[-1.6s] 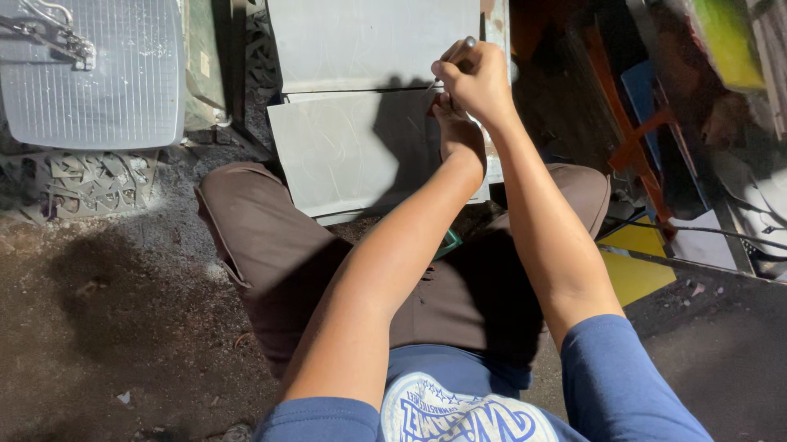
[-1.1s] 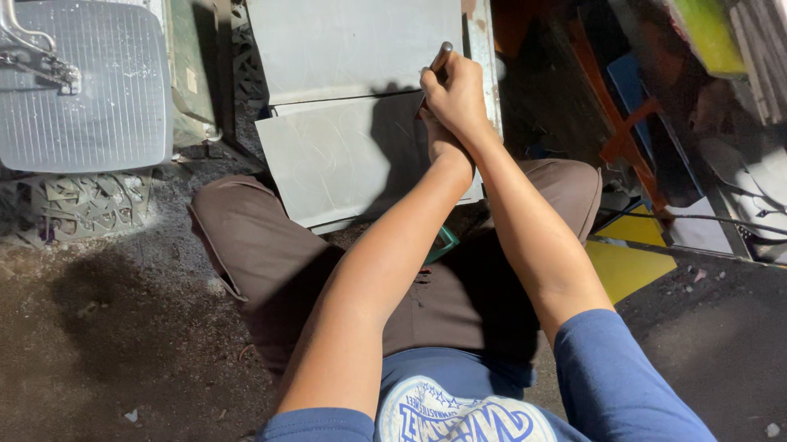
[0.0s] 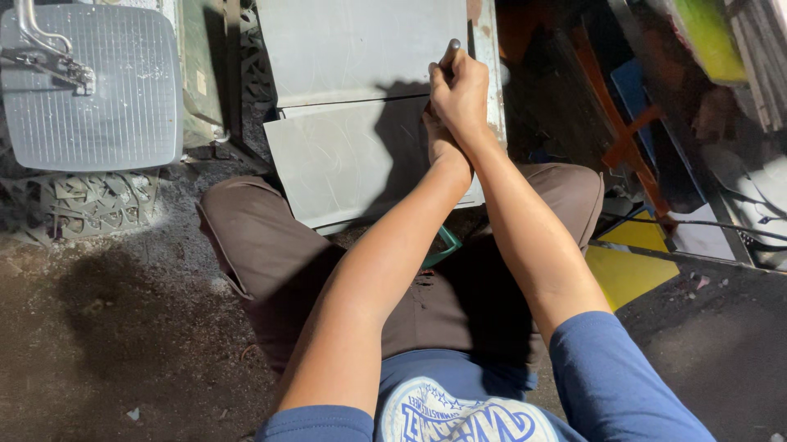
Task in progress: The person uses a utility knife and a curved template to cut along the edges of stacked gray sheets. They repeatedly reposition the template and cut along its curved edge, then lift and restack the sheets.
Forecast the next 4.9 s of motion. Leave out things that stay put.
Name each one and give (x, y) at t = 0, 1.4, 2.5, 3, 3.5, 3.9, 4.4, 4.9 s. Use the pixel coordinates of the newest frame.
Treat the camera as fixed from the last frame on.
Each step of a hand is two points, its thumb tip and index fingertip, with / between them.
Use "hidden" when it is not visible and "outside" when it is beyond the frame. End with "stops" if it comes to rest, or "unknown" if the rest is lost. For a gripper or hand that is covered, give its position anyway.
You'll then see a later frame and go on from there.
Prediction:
wooden-handled scribing tool: (445, 66) (493, 78) (463, 72) (485, 90) (493, 112) (497, 137) (496, 158) (497, 166)
left hand: (453, 149)/(456, 114) (452, 146)/(443, 121) (450, 147)/(445, 130) (445, 150)/(444, 140) (437, 144)/(438, 126) (439, 143)/(437, 128) (442, 139)/(437, 125) (437, 156)/(436, 134)
right hand: (434, 66)/(445, 73) (481, 66)/(484, 75) (451, 68)/(456, 77) (472, 84)/(475, 96) (483, 103)/(484, 115) (488, 127)/(489, 137) (489, 148)/(486, 155) (488, 156)/(487, 165)

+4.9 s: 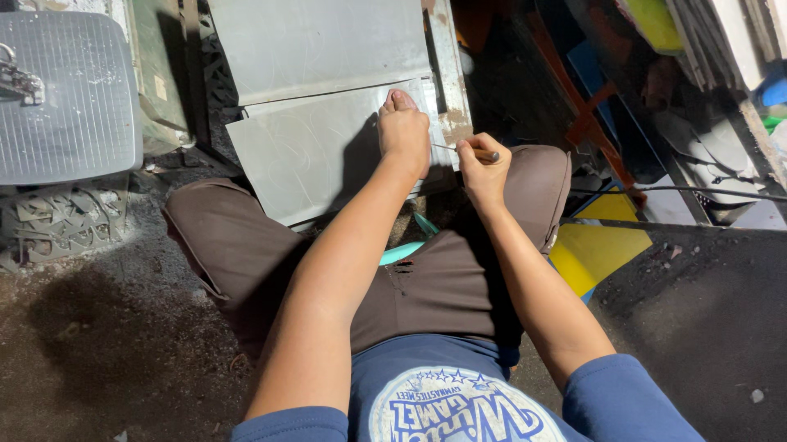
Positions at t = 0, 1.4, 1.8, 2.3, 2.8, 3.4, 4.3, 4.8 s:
wooden-handled scribing tool: (469, 151) (469, 193) (520, 152) (514, 143) (479, 76) (523, 85) (475, 83) (521, 78)
curved reddish-brown template: (411, 110) (421, 129) (422, 131) (412, 129) (383, 129) (380, 117) (441, 97) (495, 99)
left hand: (411, 146)/(408, 125) (411, 125)/(407, 111) (404, 127)/(406, 112) (397, 155)/(397, 101) (374, 109)/(375, 89) (395, 157)/(366, 127) (413, 102)/(409, 86) (266, 115)/(239, 94)
right hand: (460, 142)/(460, 151) (459, 183)/(457, 192) (528, 142)/(524, 153) (508, 128)/(501, 133) (465, 78)/(467, 66) (511, 81)/(512, 72) (463, 94)/(464, 82) (511, 70)/(513, 74)

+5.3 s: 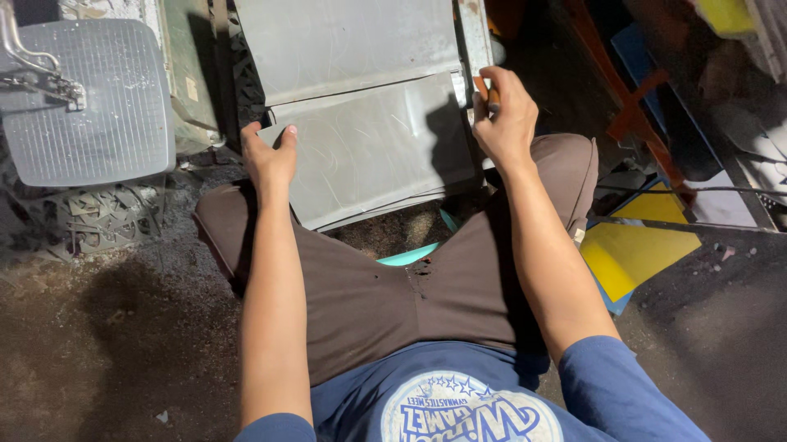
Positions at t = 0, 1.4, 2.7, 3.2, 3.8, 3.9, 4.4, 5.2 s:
wooden-handled scribing tool: (492, 98) (523, 99) (519, 96) (514, 99) (512, 98) (512, 98) (509, 62) (483, 107)
curved reddish-brown template: (481, 96) (514, 92) (513, 93) (506, 93) (503, 97) (505, 97) (499, 61) (476, 106)
gray sheet with scribed curves: (373, 150) (374, 125) (377, 130) (379, 134) (378, 142) (379, 143) (375, 107) (349, 27)
left hand: (290, 129)/(252, 123) (254, 100)/(257, 94) (268, 99)/(273, 102) (267, 100)/(275, 104) (271, 103)/(275, 109) (272, 103)/(273, 108) (259, 62)/(260, 70) (300, 147)/(274, 138)
right hand: (479, 97)/(484, 73) (501, 90)/(508, 69) (500, 96)/(505, 77) (493, 98)/(495, 79) (494, 104)/(496, 86) (496, 102)/(496, 86) (490, 74)/(492, 55) (478, 112)/(478, 93)

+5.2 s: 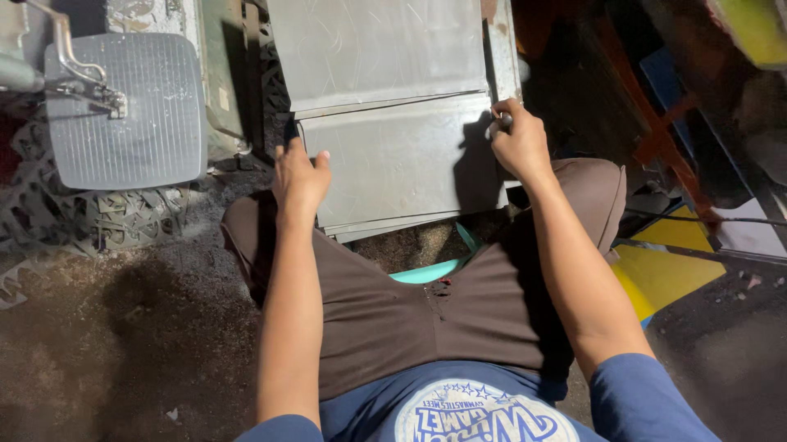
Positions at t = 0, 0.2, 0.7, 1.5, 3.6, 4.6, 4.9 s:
wooden-handled scribing tool: (502, 122) (498, 129) (493, 131) (503, 109) (490, 142) (612, 99) (577, 97)
curved reddish-brown template: (494, 120) (491, 125) (486, 126) (495, 107) (486, 140) (566, 143) (559, 145)
plain gray sheet: (401, 161) (404, 164) (400, 165) (401, 140) outside (464, 135) (434, 126)
left hand: (322, 152)/(298, 142) (330, 159)/(307, 155) (336, 162)/(310, 158) (318, 138)/(296, 112) outside (377, 147)/(372, 143) (344, 116)/(343, 126)
right hand: (496, 126)/(498, 108) (493, 132)/(493, 115) (488, 133)/(490, 118) (491, 106)/(493, 93) (474, 156)/(466, 119) (600, 101)/(587, 103) (557, 101)/(555, 110)

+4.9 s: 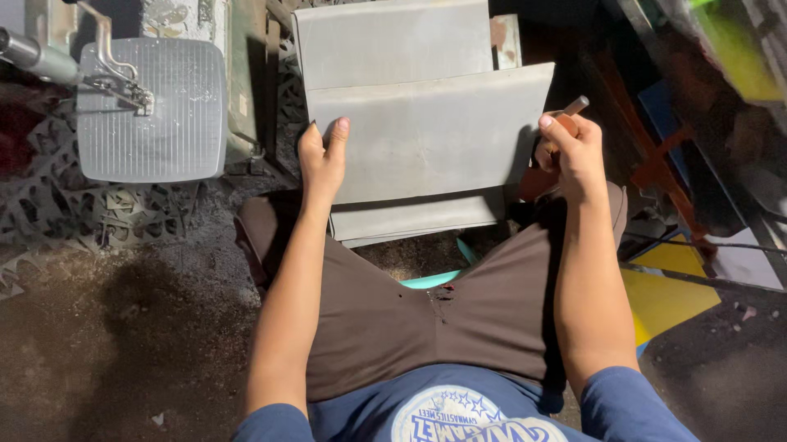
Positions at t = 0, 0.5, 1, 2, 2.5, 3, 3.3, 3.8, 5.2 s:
wooden-handled scribing tool: (563, 115) (581, 127) (563, 132) (552, 117) (506, 135) (423, 130) (475, 146) (432, 167) (375, 179)
curved reddish-brown template: (546, 160) (543, 150) (540, 141) (543, 122) (545, 155) (410, 157) (396, 147) (387, 149) (338, 177)
plain gray sheet: (428, 136) (437, 147) (425, 160) (406, 173) (406, 172) (411, 178) stops
left hand: (342, 122)/(340, 132) (305, 122)/(317, 119) (332, 160)/(319, 136) (342, 166)/(309, 144) (342, 164)/(311, 149) (422, 186)/(420, 172) (397, 167)/(392, 164) (395, 164)/(393, 160) (329, 183)/(314, 172)
right hand: (544, 118)/(542, 127) (580, 130)/(572, 127) (553, 145)/(553, 131) (534, 121)/(535, 111) (500, 128)/(505, 121) (419, 143)/(417, 124) (449, 148)/(452, 129) (414, 171)/(418, 155) (386, 214)/(367, 182)

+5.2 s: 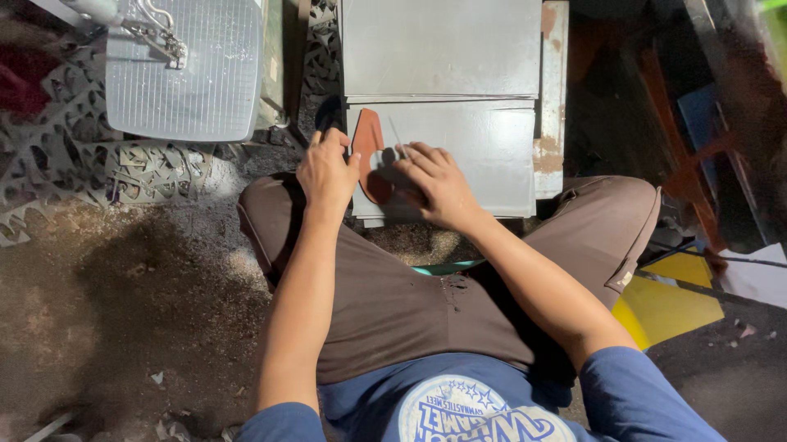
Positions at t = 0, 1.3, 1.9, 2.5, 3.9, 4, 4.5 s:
left hand: (357, 158)/(345, 144) (384, 194)/(376, 135) (381, 194)/(375, 138) (378, 174)/(374, 133) (381, 191)/(374, 134) stops
right hand: (413, 197)/(399, 162) (403, 193)/(393, 163) (406, 190)/(394, 161) (408, 189)/(394, 162) (414, 175)/(404, 155) stops

